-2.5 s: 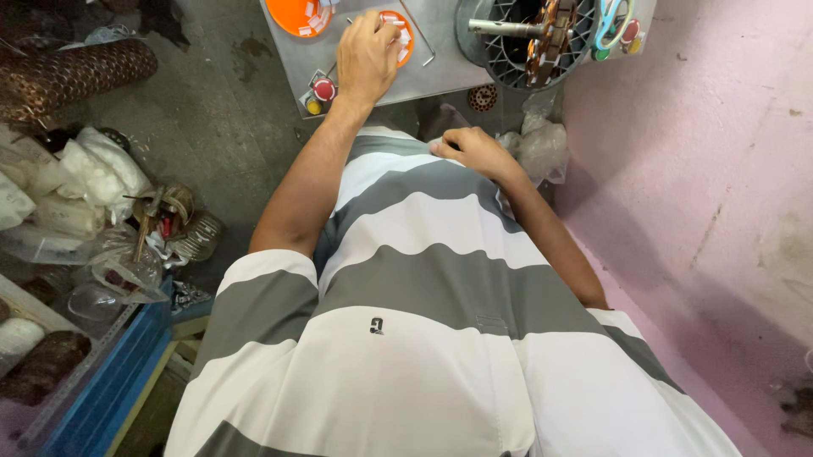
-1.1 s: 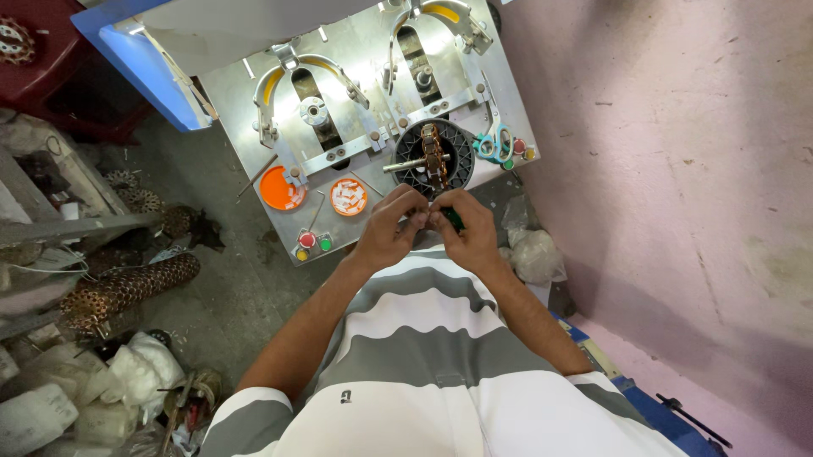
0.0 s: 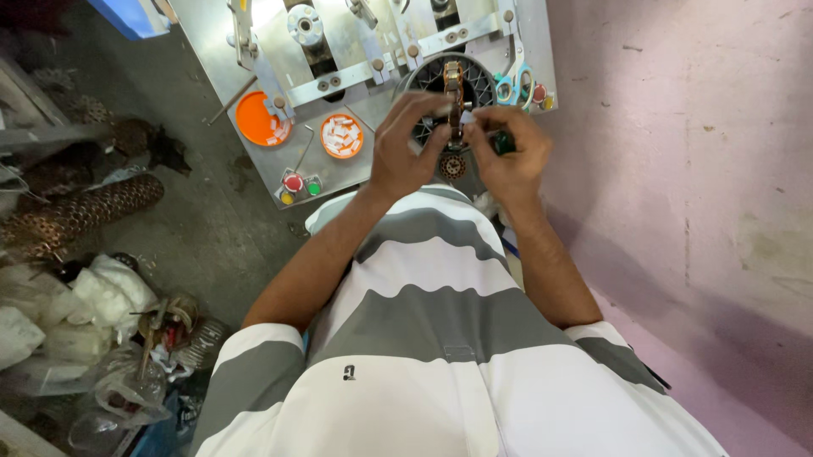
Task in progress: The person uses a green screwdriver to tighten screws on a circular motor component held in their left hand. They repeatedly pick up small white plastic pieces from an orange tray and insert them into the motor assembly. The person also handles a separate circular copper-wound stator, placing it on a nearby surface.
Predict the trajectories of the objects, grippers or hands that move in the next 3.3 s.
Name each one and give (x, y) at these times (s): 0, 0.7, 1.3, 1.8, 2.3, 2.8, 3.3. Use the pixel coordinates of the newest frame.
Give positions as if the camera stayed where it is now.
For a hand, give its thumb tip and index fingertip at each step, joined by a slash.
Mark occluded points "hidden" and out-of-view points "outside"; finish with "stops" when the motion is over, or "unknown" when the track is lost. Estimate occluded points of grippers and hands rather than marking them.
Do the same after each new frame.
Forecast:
green-handled screwdriver: (503, 143) (500, 149) (493, 143) (508, 125) (503, 119) (498, 112) (549, 290)
copper-wound stator with shaft: (453, 100) (454, 118) (451, 126) (445, 131) (440, 135) (439, 135) (454, 123)
small white plastic piece: (467, 118) (471, 119) (467, 129) (469, 138) (470, 147) hidden hidden
left hand: (446, 125)/(444, 102) (449, 114)/(468, 92) (454, 124)/(464, 107) (450, 143)/(464, 107) (448, 151)/(463, 113) (448, 147)/(462, 107) (465, 161)/(463, 86)
right hand: (469, 126)/(477, 117) (473, 126)/(480, 120) (474, 133)/(474, 128) (474, 137)/(478, 128) (471, 141)/(480, 132) (466, 134)/(472, 123) (553, 399)/(592, 374)

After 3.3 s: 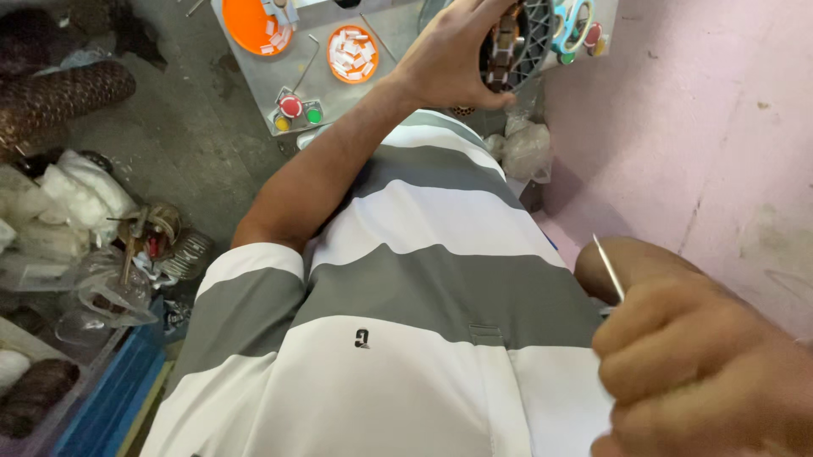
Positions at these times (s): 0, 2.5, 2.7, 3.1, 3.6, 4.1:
green-handled screwdriver: (616, 282) (600, 69) (566, 83) (587, 74) (574, 29) outside
copper-wound stator with shaft: (504, 46) hidden (516, 39) stops
right hand: (602, 405)/(659, 390) (564, 56)/(625, 78) (546, 63)/(583, 98) (550, 62)/(603, 84) (548, 25)/(598, 10) (562, 12)/outside

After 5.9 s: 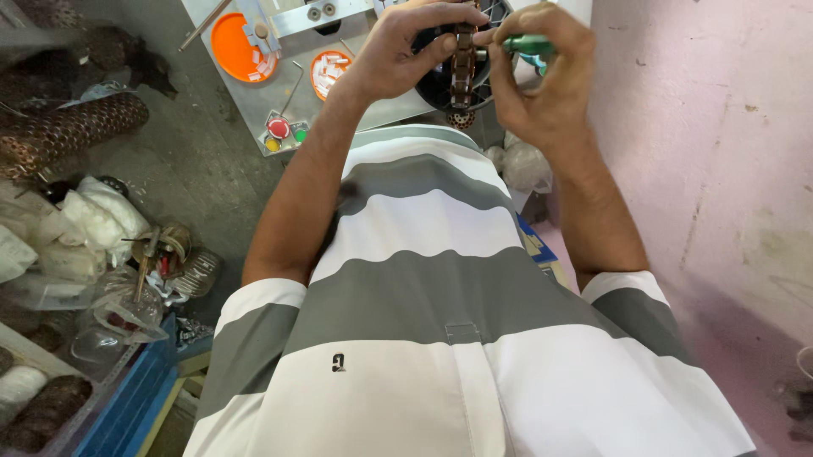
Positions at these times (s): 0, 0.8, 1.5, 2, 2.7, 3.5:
green-handled screwdriver: (522, 44) (443, 49) (403, 51) (427, 75) (460, 86) (496, 96)
copper-wound stator with shaft: (464, 61) (519, 29) (519, 29) (519, 29) (519, 29) (433, 42)
small white plastic piece: hidden hidden (357, 63) (395, 68) (417, 75) (461, 57)
left hand: (460, 40)/(476, 13) (337, 75)/(332, 62) (369, 77)/(362, 52) (391, 64)/(386, 59) (405, 79)/(400, 60) (439, 83)/(422, 17)
right hand: (497, 40)/(533, 21) (384, 57)/(376, 39) (388, 53)/(389, 47) (400, 67)/(400, 61) (430, 77)/(440, 64) (467, 64)/(474, 55)

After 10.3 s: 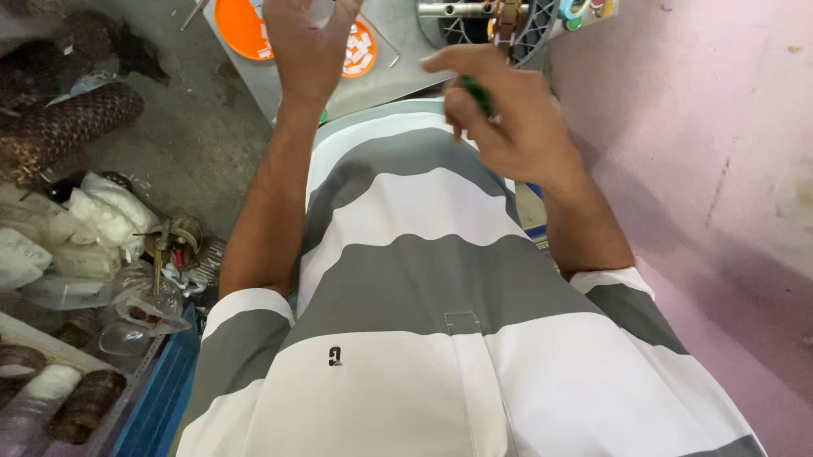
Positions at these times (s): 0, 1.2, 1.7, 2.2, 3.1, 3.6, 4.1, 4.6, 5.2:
green-handled screwdriver: (475, 94) outside (452, 16) (470, 39) (509, 81) (505, 81) (499, 76) (529, 20) (531, 8)
copper-wound stator with shaft: (509, 18) (509, 18) (509, 18) (509, 18) (509, 18) (448, 8) (446, 13) (443, 22) (440, 22)
small white plastic piece: hidden hidden (402, 4) (429, 33) (469, 28) (470, 26) (465, 23) (470, 30) hidden
right hand: (464, 96)/(451, 74) outside (408, 11)/outside (434, 31)/(440, 19) (470, 37)/(487, 18) (473, 35)/(480, 30) (471, 38)/(475, 29) (476, 31)/(480, 17) (469, 27)/(481, 14)

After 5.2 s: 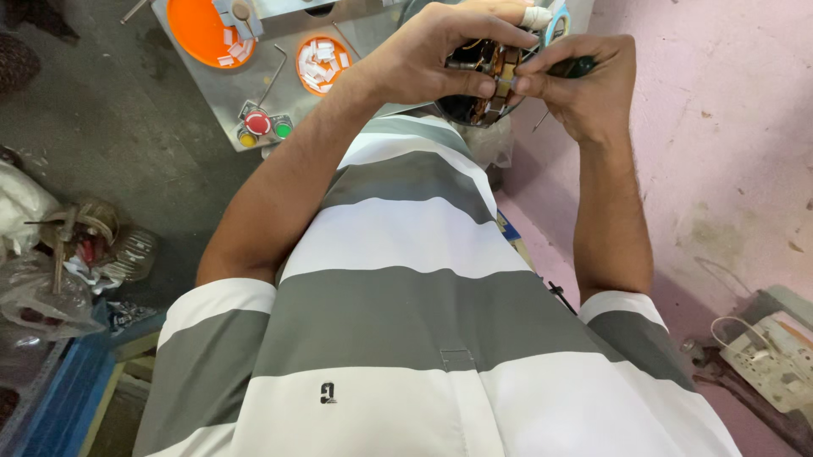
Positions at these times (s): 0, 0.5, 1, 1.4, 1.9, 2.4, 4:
green-handled screwdriver: (575, 69) (569, 66) (575, 78) (633, 73) (583, 103) (536, 94) (576, 146)
left hand: (495, 97)/(527, 41) (498, 100)/(530, 44) (495, 97)/(528, 29) (496, 107)/(547, 16) (503, 121)/(543, 17) (509, 110)/(542, 19) unknown
right hand: (514, 75)/(527, 66) (516, 75)/(531, 66) (531, 70)/(560, 41) (618, 64)/(681, 45) (543, 81)/(662, 94) (518, 78)/(563, 79) (554, 120)/(596, 154)

